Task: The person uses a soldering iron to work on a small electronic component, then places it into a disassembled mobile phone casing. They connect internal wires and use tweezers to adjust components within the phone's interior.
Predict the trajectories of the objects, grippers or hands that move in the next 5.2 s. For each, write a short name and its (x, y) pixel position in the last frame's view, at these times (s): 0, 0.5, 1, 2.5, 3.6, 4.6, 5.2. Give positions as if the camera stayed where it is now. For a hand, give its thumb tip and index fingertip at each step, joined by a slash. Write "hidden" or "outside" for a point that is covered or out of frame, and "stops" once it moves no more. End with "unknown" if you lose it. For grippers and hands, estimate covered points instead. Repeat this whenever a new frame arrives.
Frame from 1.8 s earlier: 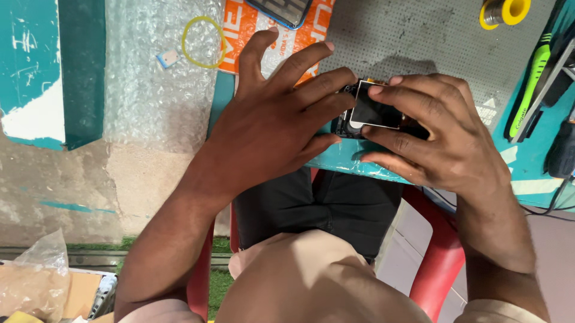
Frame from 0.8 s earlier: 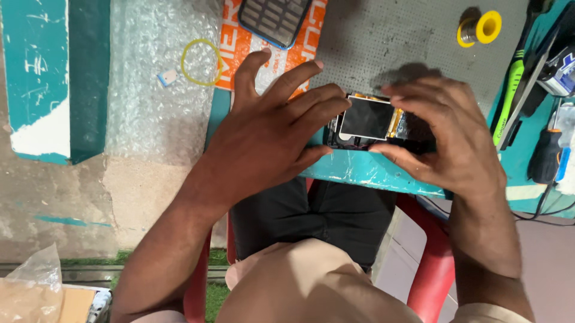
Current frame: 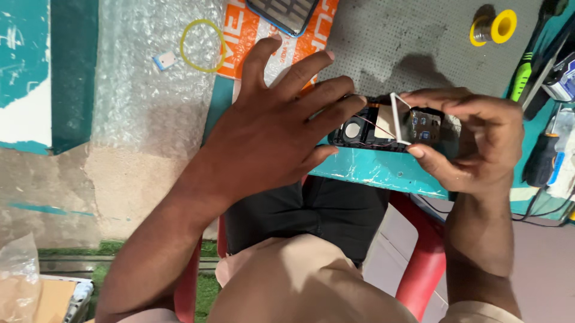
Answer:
disassembled black mobile phone with screen and circuit board: (390, 124) (394, 122) (396, 124) (395, 123) (393, 125) (376, 122) (372, 121)
left hand: (330, 155)/(359, 103) (335, 154)/(351, 103) (334, 158)/(352, 103) (342, 159)/(340, 112) (343, 164)/(370, 105) (338, 162)/(340, 109) (338, 154)/(327, 125)
right hand: (406, 145)/(453, 105) (420, 139)/(468, 99) (419, 146)/(473, 108) (407, 151)/(449, 109) (403, 152)/(449, 111) (375, 144)/(384, 123) (375, 146)/(376, 127)

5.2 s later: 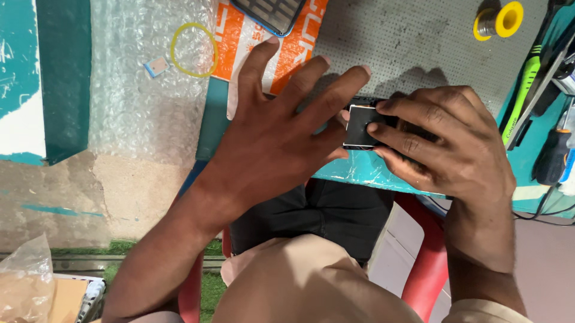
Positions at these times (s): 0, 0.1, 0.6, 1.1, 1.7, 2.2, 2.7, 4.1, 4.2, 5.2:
disassembled black mobile phone with screen and circuit board: (372, 122) (373, 121) (388, 122) (392, 127) (390, 128) (388, 129) (390, 130) (403, 135) (404, 136) (408, 135)
left hand: (338, 157)/(326, 128) (336, 158)/(328, 128) (338, 157)/(351, 112) (342, 156)/(356, 120) (339, 158)/(359, 116) (341, 160)/(359, 118) (339, 159)/(358, 116) (400, 173)/(402, 123) (402, 176)/(406, 122) (400, 183)/(415, 125)
right hand: (376, 147)/(377, 128) (376, 148)/(377, 129) (418, 154)/(432, 121) (416, 155)/(431, 139) (416, 164)/(435, 147) (416, 158)/(425, 152) (417, 158)/(433, 149) (409, 182)/(442, 153) (411, 181)/(441, 152) (414, 180)/(439, 159)

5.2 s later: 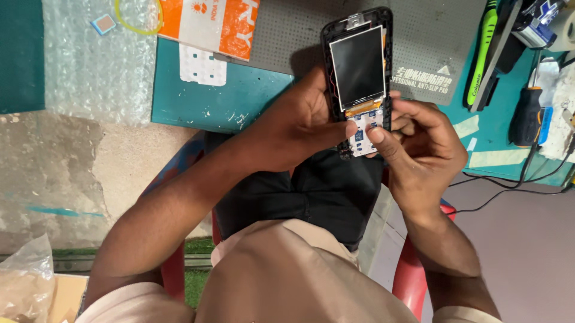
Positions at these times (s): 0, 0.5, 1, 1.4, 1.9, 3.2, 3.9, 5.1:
disassembled black mobile phone with screen and circuit board: (359, 83) (355, 80) (357, 83) (354, 83) (354, 82) (360, 158) (355, 185) (356, 57)
left hand: (356, 129)/(364, 70) (354, 127)/(359, 61) (354, 127)/(358, 74) (355, 125)/(355, 71) (353, 125)/(354, 70) (352, 184)/(359, 160) (351, 206)/(357, 176) (352, 107)/(359, 48)
right hand: (374, 130)/(394, 105) (347, 168)/(369, 145) (334, 167)/(350, 145) (333, 167)/(356, 148) (340, 161)/(348, 154) (370, 194)/(363, 188) (371, 214)/(357, 208) (382, 124)/(371, 99)

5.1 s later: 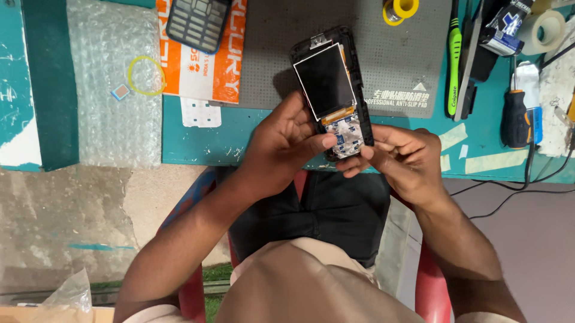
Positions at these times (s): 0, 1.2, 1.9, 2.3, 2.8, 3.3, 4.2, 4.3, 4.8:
disassembled black mobile phone with screen and circuit board: (332, 95) (333, 94) (361, 79) (346, 124) (309, 157) (295, 111) (349, 97) (351, 98) (368, 95)
left hand: (331, 139)/(332, 89) (338, 150)/(330, 87) (237, 183)/(251, 134) outside/(30, 114) (15, 179)/(95, 177) outside (336, 141)/(338, 131) (336, 144)/(341, 127) (348, 156)/(342, 112)
right hand: (366, 148)/(354, 127) (364, 147)/(352, 130) (376, 138)/(364, 129) (366, 165)/(354, 156) (333, 187)/(321, 179) (323, 149)/(309, 141) (369, 149)/(343, 135) (371, 148)/(344, 137) (381, 148)/(357, 150)

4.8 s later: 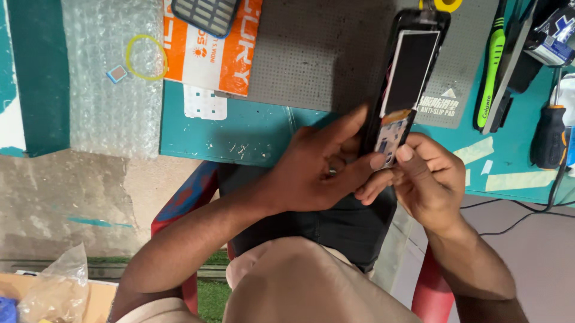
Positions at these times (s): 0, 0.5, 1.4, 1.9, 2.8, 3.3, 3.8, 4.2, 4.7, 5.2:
disassembled black mobile phone with screen and circuit board: (406, 90) (408, 85) (434, 111) (440, 113) (400, 74) (401, 75) (389, 64) (391, 63) (387, 62) (379, 62)
left hand: (375, 159)/(374, 109) (376, 156)/(372, 94) (375, 169)/(392, 115) (375, 169)/(389, 116) (362, 120)/(380, 82) (365, 121)/(380, 83) (362, 112)/(378, 79) (359, 112)/(378, 80) (361, 120)/(374, 87) (360, 112)/(369, 86)
right hand: (411, 150)/(383, 149) (411, 146)/(384, 147) (395, 147)/(416, 106) (396, 145)/(415, 120) (387, 137)/(400, 99) (382, 136)/(401, 100) (390, 138)/(399, 88) (400, 134)/(402, 86) (408, 123)/(408, 77) (410, 127)/(414, 88)

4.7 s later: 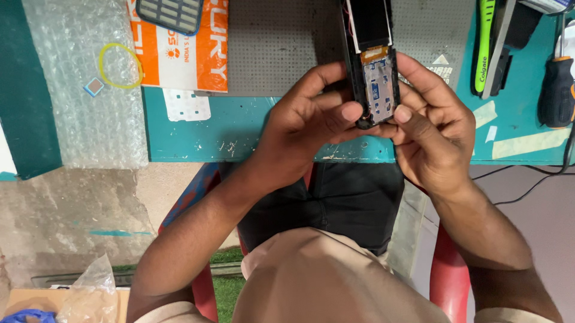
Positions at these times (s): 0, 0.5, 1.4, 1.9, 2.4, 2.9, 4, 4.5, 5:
disassembled black mobile phone with screen and circuit board: (371, 45) (363, 45) (357, 52) (358, 52) (361, 51) (362, 51) (370, 70) (376, 73) (378, 73)
left hand: (347, 110)/(361, 73) (346, 101)/(356, 72) (334, 98)/(353, 79) (335, 100)/(355, 81) (341, 100)/(357, 79) (345, 101)/(357, 80) (354, 121)/(361, 100) (359, 127)/(364, 108) (359, 126)/(367, 108)
right hand: (402, 106)/(399, 57) (404, 111)/(405, 68) (397, 161)/(428, 130) (387, 159)/(429, 129) (365, 121)/(392, 113) (368, 119)/(381, 112) (404, 103)/(395, 88) (395, 108)/(393, 94) (399, 108)/(397, 94)

